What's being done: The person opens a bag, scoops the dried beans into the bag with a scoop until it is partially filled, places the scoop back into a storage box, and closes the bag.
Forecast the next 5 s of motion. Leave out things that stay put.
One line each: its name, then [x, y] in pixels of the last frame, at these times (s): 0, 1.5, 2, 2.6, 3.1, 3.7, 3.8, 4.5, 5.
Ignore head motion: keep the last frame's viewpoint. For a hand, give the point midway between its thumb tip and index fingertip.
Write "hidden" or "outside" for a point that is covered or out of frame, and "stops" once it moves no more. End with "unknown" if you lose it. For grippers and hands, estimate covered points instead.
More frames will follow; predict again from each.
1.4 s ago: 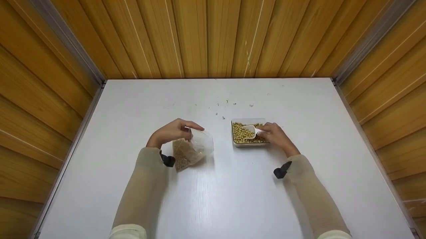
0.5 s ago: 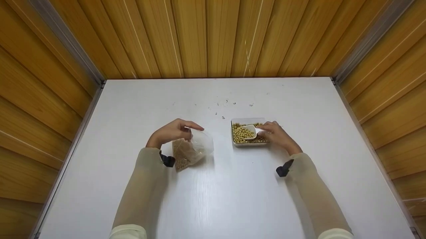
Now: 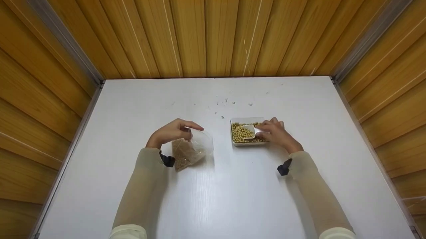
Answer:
white plastic scoop: [248, 132] [249, 131] [250, 129] [252, 125] [248, 124] [239, 123] [237, 124] [229, 128] [222, 132]
right hand: [259, 133] [263, 132] [264, 131] [265, 128] [262, 125] [254, 124] [252, 125] [243, 129] [237, 131]

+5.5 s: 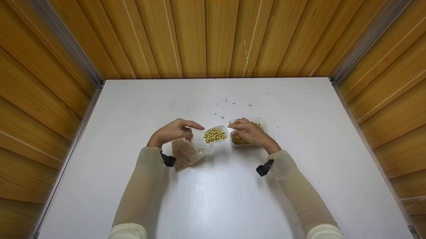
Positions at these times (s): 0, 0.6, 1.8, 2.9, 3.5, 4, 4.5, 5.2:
white plastic scoop: [219, 133] [218, 133] [217, 133] [220, 131] [235, 123] [251, 123] [259, 126] [262, 128]
right hand: [233, 133] [232, 132] [231, 133] [234, 130] [249, 125] [264, 123] [270, 126] [272, 128]

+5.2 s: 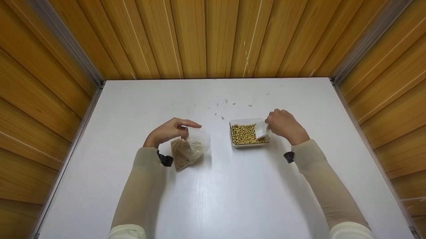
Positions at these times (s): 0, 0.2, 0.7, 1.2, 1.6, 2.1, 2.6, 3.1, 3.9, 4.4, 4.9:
white plastic scoop: [262, 129] [261, 129] [259, 130] [259, 130] [259, 131] [257, 132] [254, 132] [248, 133] [245, 134] stops
right hand: [271, 129] [271, 130] [269, 130] [271, 131] [270, 132] [267, 133] [262, 133] [259, 134] stops

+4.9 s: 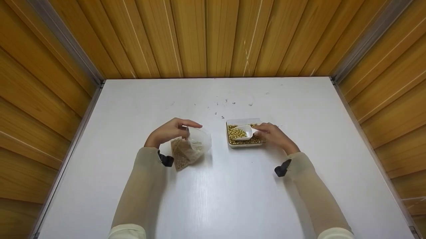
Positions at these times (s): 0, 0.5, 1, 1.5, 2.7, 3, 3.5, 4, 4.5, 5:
white plastic scoop: [245, 133] [246, 133] [247, 131] [248, 128] [240, 123] [237, 123] [231, 124] [226, 126] [220, 130] [219, 131]
right hand: [258, 132] [259, 132] [260, 131] [261, 128] [255, 124] [252, 123] [246, 124] [240, 125] [234, 128] [233, 129]

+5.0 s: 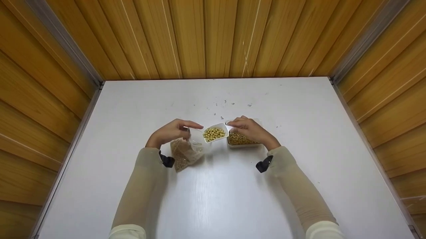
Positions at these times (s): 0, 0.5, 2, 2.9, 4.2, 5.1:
white plastic scoop: [218, 131] [217, 132] [216, 132] [216, 133] [232, 126] [247, 130]
right hand: [232, 130] [231, 130] [230, 130] [230, 130] [245, 127] [259, 131]

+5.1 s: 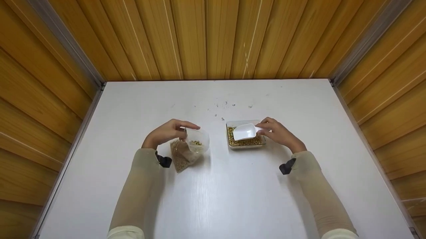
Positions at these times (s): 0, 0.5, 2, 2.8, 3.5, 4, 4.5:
right hand: [260, 133] [260, 134] [253, 123] [218, 144] [212, 147] [214, 146] [217, 140]

